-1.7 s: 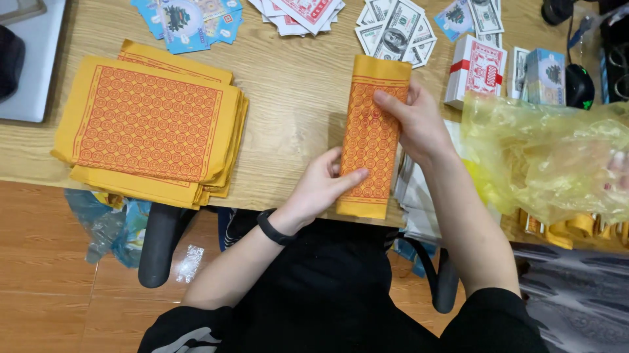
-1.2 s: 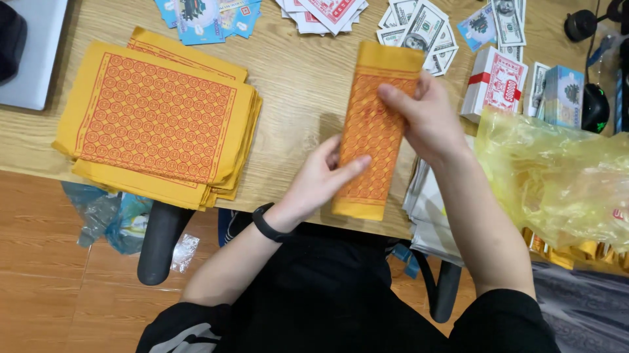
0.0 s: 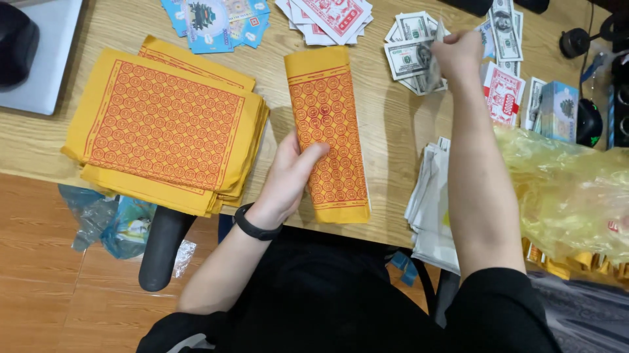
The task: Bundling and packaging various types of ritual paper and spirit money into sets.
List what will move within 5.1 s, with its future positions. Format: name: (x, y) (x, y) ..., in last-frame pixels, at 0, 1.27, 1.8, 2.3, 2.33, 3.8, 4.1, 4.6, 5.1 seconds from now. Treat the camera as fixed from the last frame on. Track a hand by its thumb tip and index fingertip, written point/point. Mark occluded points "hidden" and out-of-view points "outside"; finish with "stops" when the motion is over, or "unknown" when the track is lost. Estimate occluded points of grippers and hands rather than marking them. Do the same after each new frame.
folded yellow joss paper bundle with red pattern: (328, 135) (148, 93) (78, 101) (78, 105) (81, 104) (211, 100) (216, 98) (269, 101) (328, 133)
imitation 100-dollar notes: (436, 57) (149, 95) (69, 107) (62, 105) (66, 104) (211, 121) (218, 117) (269, 113) (320, 128)
blue spirit money note: (207, 20) (207, 20) (195, 15) (182, 11) (181, 10) (244, 62) (250, 55) hidden hidden
red and white 500000 spirit money note: (334, 14) (334, 14) (334, 14) (334, 14) (334, 14) hidden (325, 15) (390, 71) (376, 160)
left hand: (328, 144)/(329, 126) (161, 108)/(135, 91) (62, 112)/(30, 87) (71, 112)/(46, 86) (78, 111)/(53, 84) (218, 132)/(212, 106) (222, 128)/(217, 96) (259, 118)/(255, 87) (309, 144)/(316, 124)
right hand: (434, 47)/(440, 45) (300, 24)/(296, 32) unknown

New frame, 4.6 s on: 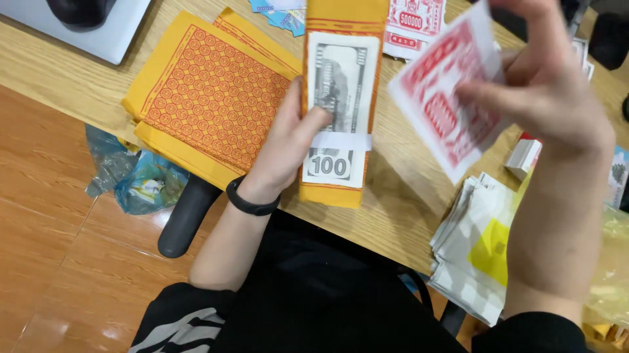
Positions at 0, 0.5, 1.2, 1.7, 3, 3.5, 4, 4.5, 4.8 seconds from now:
folded yellow joss paper bundle with red pattern: (341, 98) (394, 144) (400, 157) (401, 148) (445, 206) (429, 194) (423, 194) (464, 255) (464, 283)
imitation 100-dollar notes: (339, 110) (388, 137) (399, 151) (399, 154) (436, 225) (425, 209) (419, 207) (451, 261) (455, 300)
red and white 500000 spirit money note: (452, 93) (416, 182) (410, 180) (418, 153) (407, 218) (400, 195) (397, 195) (419, 246) (418, 273)
left hand: (329, 113)/(329, 81) (373, 150)/(382, 132) (392, 157)/(387, 147) (390, 156)/(382, 138) (436, 225)/(440, 199) (425, 203)/(425, 173) (416, 196)/(420, 171) (445, 259)/(457, 231) (449, 290)/(474, 270)
right hand: (464, 87)/(489, 3) (422, 173)/(403, 147) (419, 171)/(409, 155) (390, 224)/(432, 157) (590, 313)/(582, 279) (559, 248)/(554, 227) unknown

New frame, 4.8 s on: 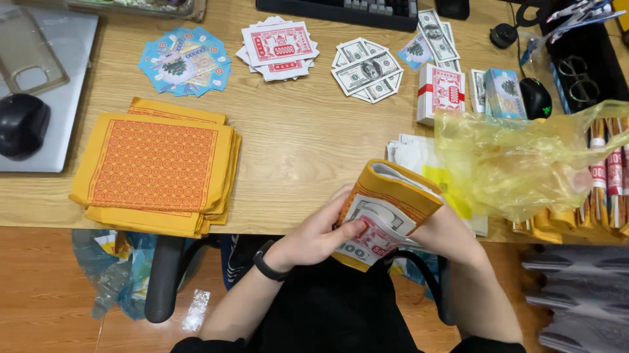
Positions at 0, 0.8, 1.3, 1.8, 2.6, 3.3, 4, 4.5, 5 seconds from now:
folded yellow joss paper bundle with red pattern: (383, 214) (324, 160) (335, 161) (293, 148) (286, 161) (377, 149) (362, 143) (497, 179) (598, 181)
imitation 100-dollar notes: (374, 227) (325, 173) (334, 175) hidden hidden (362, 171) (355, 157) (475, 200) hidden
blue spirit money note: hidden hidden hidden (313, 139) (299, 157) hidden hidden hidden hidden
red and white 500000 spirit money note: (378, 236) (334, 178) (338, 182) (333, 171) (324, 151) (359, 185) (356, 169) (478, 216) (586, 195)
thin yellow rubber band: hidden hidden hidden (333, 173) (326, 192) (366, 179) (364, 166) hidden hidden
left hand: (364, 222)/(377, 198) (312, 169)/(318, 149) (324, 177)/(325, 152) (327, 180)/(323, 176) (331, 246)/(320, 234) (327, 201)/(306, 148) (323, 184)/(310, 141) (379, 220)/(369, 186) (350, 201)/(357, 199)
right hand: (383, 224)/(385, 209) (376, 177)/(376, 146) (345, 171)/(353, 147) (327, 170)/(335, 146) (323, 175)/(315, 166) (388, 166)/(392, 146) (380, 163)/(379, 176) (466, 222)/(482, 223) unknown

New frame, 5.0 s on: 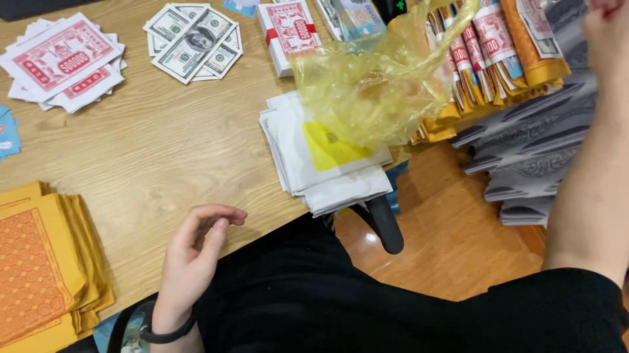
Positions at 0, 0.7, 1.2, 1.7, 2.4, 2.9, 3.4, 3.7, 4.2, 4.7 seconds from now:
folded yellow joss paper bundle with red pattern: (456, 75) (544, 27) (545, 29) (553, 33) (544, 2) (216, 203) (207, 185) (206, 188) stops
blue spirit money note: hidden outside (545, 11) (549, 11) (540, 10) (197, 215) (202, 203) (204, 209) (207, 206) (184, 201)
red and white 500000 spirit money note: (451, 94) (536, 20) (542, 26) (546, 28) (567, 27) (222, 206) (217, 196) (223, 198) (224, 201) (206, 197)
left hand: (225, 223)/(234, 215) (235, 224)/(250, 222) (227, 220)/(243, 217) (229, 218)/(244, 215) (219, 219)/(228, 209) (169, 241)/(148, 209) (191, 219)/(183, 216) (181, 212)/(164, 205) (189, 208)/(190, 206) (173, 227)/(160, 226)

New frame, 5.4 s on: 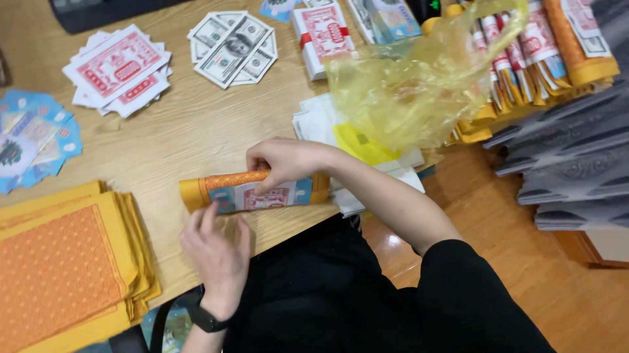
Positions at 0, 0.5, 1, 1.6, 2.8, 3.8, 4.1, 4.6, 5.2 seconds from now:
folded yellow joss paper bundle with red pattern: (258, 190) (425, 110) (600, 27) (610, 23) hidden hidden hidden hidden hidden
yellow joss paper sheets with red pattern: hidden hidden hidden hidden (77, 255) (78, 252) (72, 254) (191, 181) (244, 177)
left hand: (237, 219)/(215, 206) (231, 225)/(208, 211) (232, 221)/(221, 207) (234, 220)/(233, 209) (47, 248)/(47, 234) (34, 214)/(29, 229) (14, 219)/(20, 243) (108, 128)/(91, 158) (174, 168)/(190, 180)

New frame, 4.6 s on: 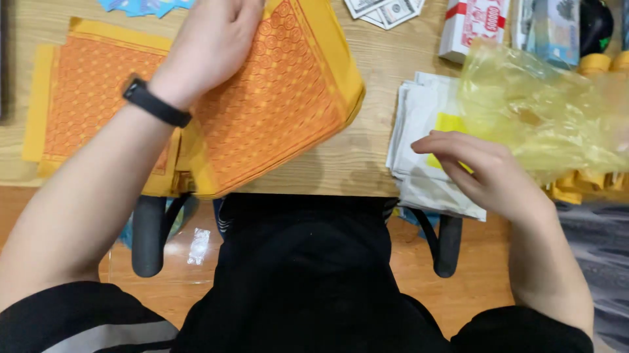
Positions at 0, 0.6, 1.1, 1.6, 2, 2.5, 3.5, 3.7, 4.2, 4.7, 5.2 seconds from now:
yellow joss paper sheets with red pattern: (265, 93) (322, 113) (313, 112) (312, 112) (316, 111) (312, 108) (375, 138) (389, 101) (369, 184) (368, 223) (346, 142)
white joss paper with yellow square: (454, 142) (455, 141) (458, 133) (464, 116) (455, 78) (321, 111) (349, 163) (377, 142) (376, 219) (393, 242) (381, 98)
left hand: outside/(230, 14) (282, 70)/(288, 91) (274, 95)/(271, 101) (283, 93)/(289, 102) (283, 87)/(287, 104) (284, 84)/(301, 93) (308, 160)/(315, 138) (286, 166)/(297, 137) (267, 176)/(301, 180) (363, 213)/(385, 204) (357, 151)/(339, 119)
right hand: (437, 160)/(418, 151) (461, 181)/(442, 145) (472, 170)/(457, 145) (499, 153)/(484, 129) (501, 90)/(515, 73) (349, 118)/(359, 96) (405, 156)/(387, 139) (422, 145)/(423, 126) (421, 190)/(406, 163) (400, 184)/(366, 166) (351, 121)/(375, 77)

